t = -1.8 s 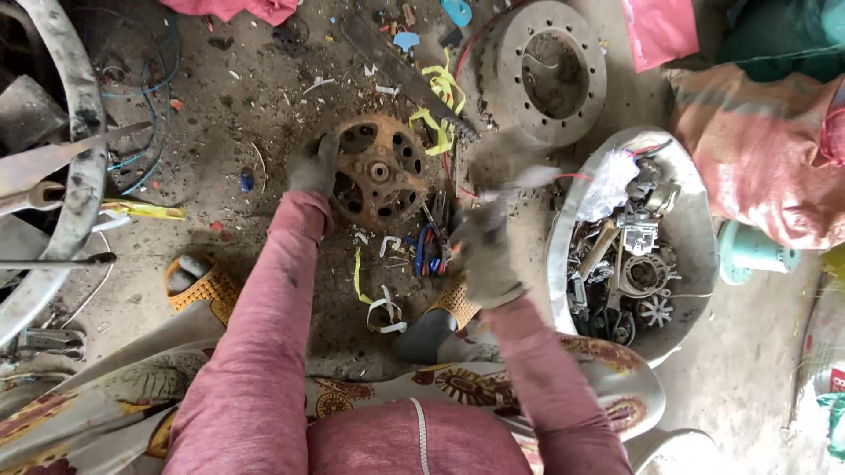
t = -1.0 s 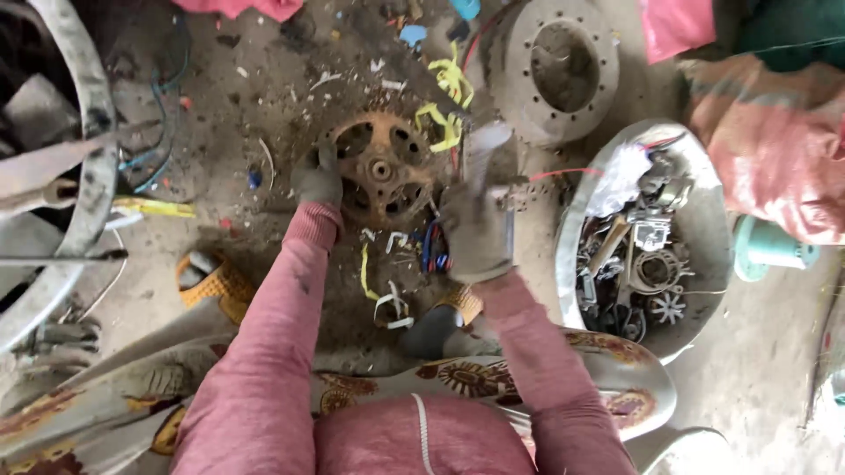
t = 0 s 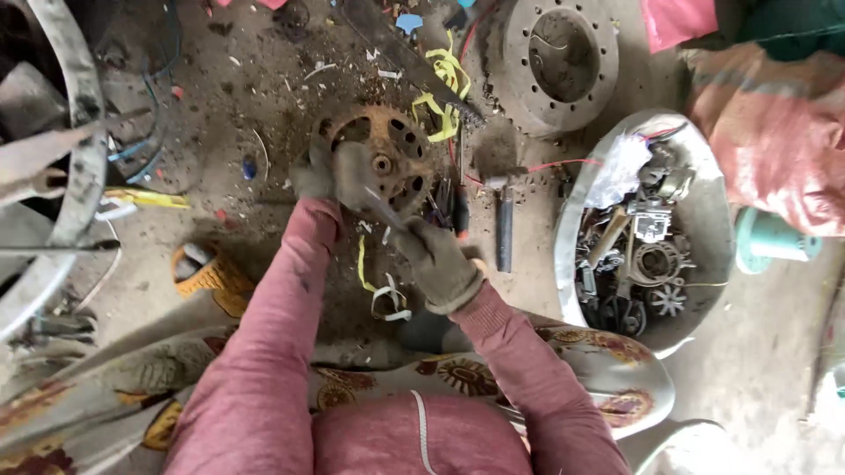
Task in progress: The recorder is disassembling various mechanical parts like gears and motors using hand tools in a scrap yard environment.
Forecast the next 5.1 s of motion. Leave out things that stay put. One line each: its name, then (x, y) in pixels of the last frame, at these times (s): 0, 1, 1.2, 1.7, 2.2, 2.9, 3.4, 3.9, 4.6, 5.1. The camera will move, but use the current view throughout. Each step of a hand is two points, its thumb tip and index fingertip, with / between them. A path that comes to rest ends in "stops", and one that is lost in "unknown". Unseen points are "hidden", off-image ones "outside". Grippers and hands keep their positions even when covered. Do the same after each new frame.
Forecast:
rusty sprocket with metal hub: (380, 164) (379, 174) (370, 172) (372, 185) (374, 183) (372, 187) (368, 177) (373, 180) (382, 183) (387, 177)
hammer with ribbed rebar handle: (379, 205) (416, 210) (514, 146) (486, 201) stops
left hand: (316, 141)/(323, 157) (283, 128)/(289, 137) (314, 136)/(305, 132) (341, 154)/(334, 162) (347, 152)/(337, 149) (348, 144)/(348, 146) (320, 134)/(325, 117) (342, 144)/(349, 144) (357, 149)/(359, 145) (423, 205)/(416, 176)
right hand: (400, 242)/(394, 240) (433, 240)/(418, 220) (483, 198)/(478, 208) (479, 249)/(486, 220) (471, 230)/(485, 224) (445, 253)/(452, 225) (481, 207)/(477, 206) (426, 220)/(455, 202) (419, 266)/(428, 254) (429, 243)/(442, 236)

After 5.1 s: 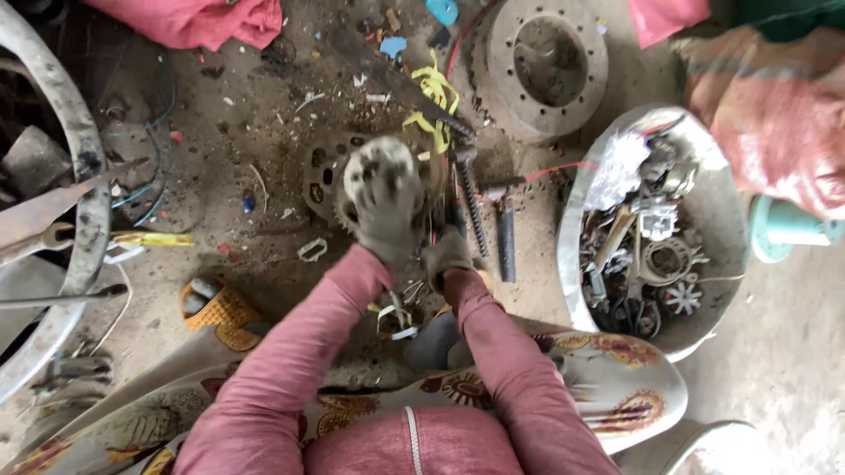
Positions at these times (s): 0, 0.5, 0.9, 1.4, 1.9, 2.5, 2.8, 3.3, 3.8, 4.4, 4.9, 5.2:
rusty sprocket with metal hub: (383, 178) (390, 195) (387, 195) (380, 171) (338, 180) (347, 204) (359, 205) (365, 200) (361, 200) (363, 207) (360, 200) (386, 183)
slim metal wrench: hidden hidden hidden hidden (486, 160) (393, 239) (401, 239) (395, 233) (380, 242) (389, 246) (400, 236) (404, 240)
left hand: (419, 204)/(411, 176) (407, 240)/(423, 217) (435, 280)/(458, 270) (409, 215)/(425, 173) (325, 175)/(330, 162) (336, 189)/(329, 183) (354, 188)/(348, 177) (373, 186)/(349, 155) (360, 177)/(362, 168) (359, 194)/(367, 180) (358, 190)/(362, 179) (405, 177)/(397, 149)
right hand: (428, 242)/(441, 236) (444, 254)/(442, 247) (448, 234)/(445, 233) (514, 160)/(507, 142) (480, 204)/(470, 185) (413, 263)/(410, 257) (411, 260)/(410, 260) (404, 274)/(393, 231) (400, 290)/(381, 268) (387, 279)/(376, 246) (406, 267)/(399, 225) (418, 271)/(410, 237)

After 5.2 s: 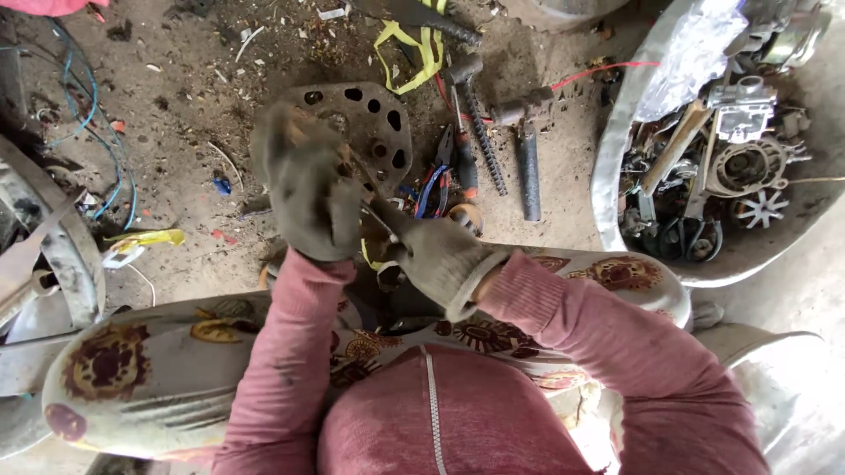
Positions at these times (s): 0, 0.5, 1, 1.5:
rusty sprocket with metal hub: (321, 165) (313, 159) (303, 177) (309, 175)
slim metal wrench: (378, 220) (352, 214) (345, 217) (339, 219)
left hand: (325, 168)/(295, 137) (311, 143)/(312, 180) (316, 134)/(306, 117) (299, 144)/(290, 134)
right hand: (402, 257)/(388, 210) (370, 261)/(382, 233) (378, 262)/(380, 253) (382, 268)/(371, 214)

